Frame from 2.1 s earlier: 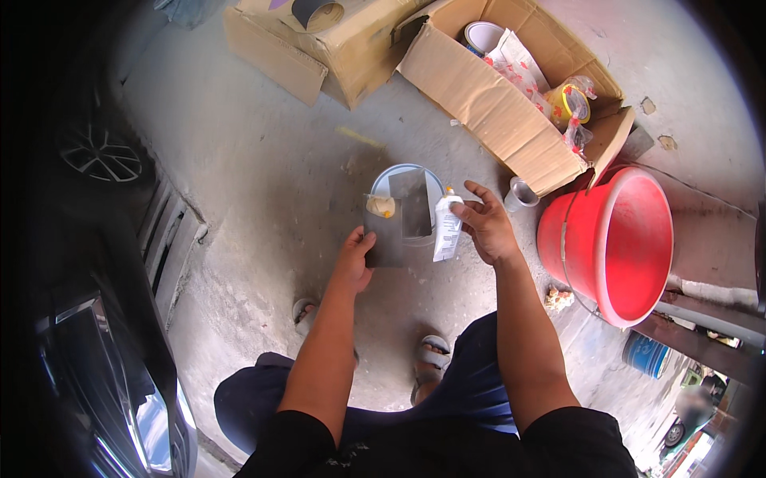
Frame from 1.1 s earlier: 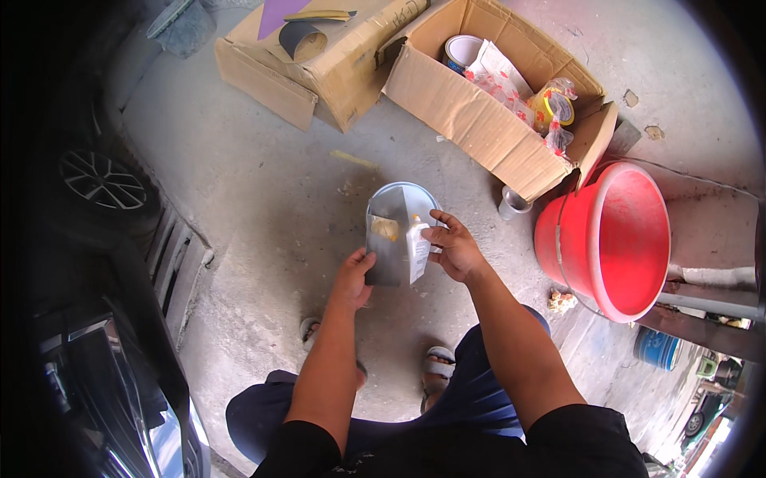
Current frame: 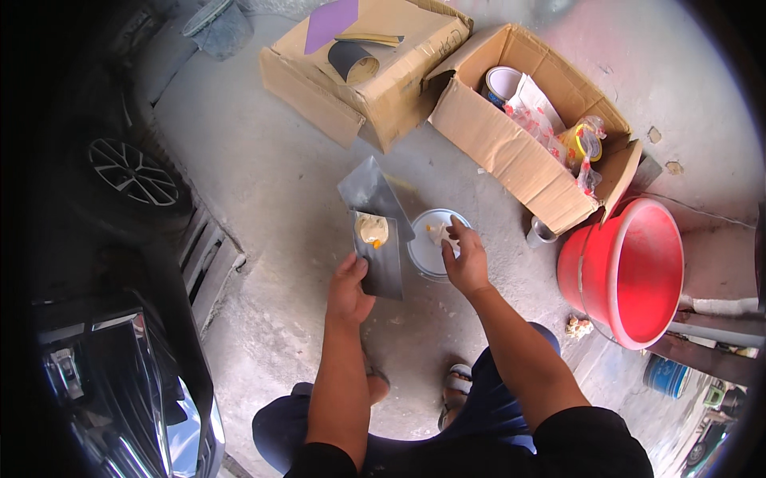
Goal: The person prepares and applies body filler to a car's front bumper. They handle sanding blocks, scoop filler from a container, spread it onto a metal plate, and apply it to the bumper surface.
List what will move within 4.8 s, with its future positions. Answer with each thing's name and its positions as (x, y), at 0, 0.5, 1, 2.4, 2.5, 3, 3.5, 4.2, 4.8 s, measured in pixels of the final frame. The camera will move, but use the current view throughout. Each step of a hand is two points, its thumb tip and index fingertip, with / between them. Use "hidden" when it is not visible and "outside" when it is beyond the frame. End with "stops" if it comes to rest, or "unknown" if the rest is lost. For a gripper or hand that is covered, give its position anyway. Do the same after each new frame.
metal mixing plate with filler: (379, 255) (323, 312) hidden hidden hidden hidden hidden hidden hidden
dark metal scraper: (377, 203) (449, 155) hidden hidden hidden hidden hidden hidden hidden
left hand: (362, 261)/(367, 245) (288, 331)/(302, 290) unknown
right hand: (445, 241)/(450, 217) (488, 216)/(502, 136) unknown

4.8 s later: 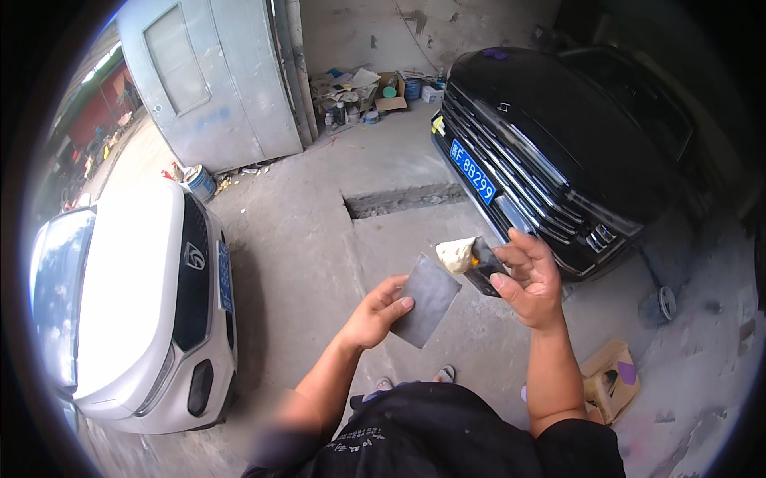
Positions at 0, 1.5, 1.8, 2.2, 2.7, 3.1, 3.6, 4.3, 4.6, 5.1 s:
metal mixing plate with filler: (423, 301) (411, 311) (399, 287) (422, 287) (414, 323) (404, 284) (419, 317) (419, 276) (417, 298) (408, 287)
dark metal scraper: (481, 268) (446, 276) (480, 274) (448, 305) (452, 295) (436, 303) (455, 285) (444, 311) (486, 267) (463, 251)
left hand: (410, 299)/(415, 279) (390, 330)/(407, 288) (389, 316)/(395, 266) (405, 298)/(421, 276) (379, 305)/(423, 299) (389, 289)/(405, 264) (386, 298)/(430, 294) (403, 289)/(422, 260) (396, 288)/(423, 282) (380, 281)/(410, 270)
right hand: (493, 284)/(506, 233) (466, 294)/(441, 265) (487, 293)/(482, 254) (461, 293)/(455, 253) (467, 315)/(448, 275) (447, 311)/(437, 278) (479, 302)/(453, 271) (454, 308)/(451, 270) (498, 280)/(498, 228) (464, 274)/(456, 237)

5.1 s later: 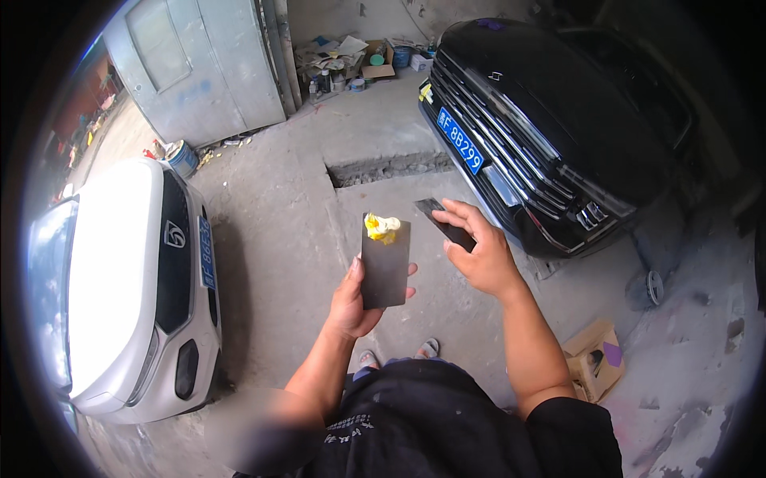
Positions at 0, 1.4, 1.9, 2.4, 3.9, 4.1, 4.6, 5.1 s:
metal mixing plate with filler: (385, 263) (402, 255) (390, 293) (367, 252) (394, 294) (391, 267) (379, 260) (409, 275)
dark metal scraper: (445, 225) (433, 273) (436, 270) (398, 242) (437, 265) (458, 231) (421, 278) (479, 273)
left hand: (353, 257)/(388, 244) (390, 277)/(400, 251) (348, 276)/(397, 266) (346, 259)/(363, 233) (357, 276)/(404, 270) (364, 262)/(396, 244) (355, 256)/(383, 240) (375, 257)/(420, 251)
right hand: (446, 249)/(438, 209) (447, 260)/(439, 217) (444, 280)/(422, 239) (414, 264)/(403, 222) (450, 288)/(429, 246) (453, 257)/(449, 219) (431, 296)/(421, 260) (486, 288)/(491, 251)

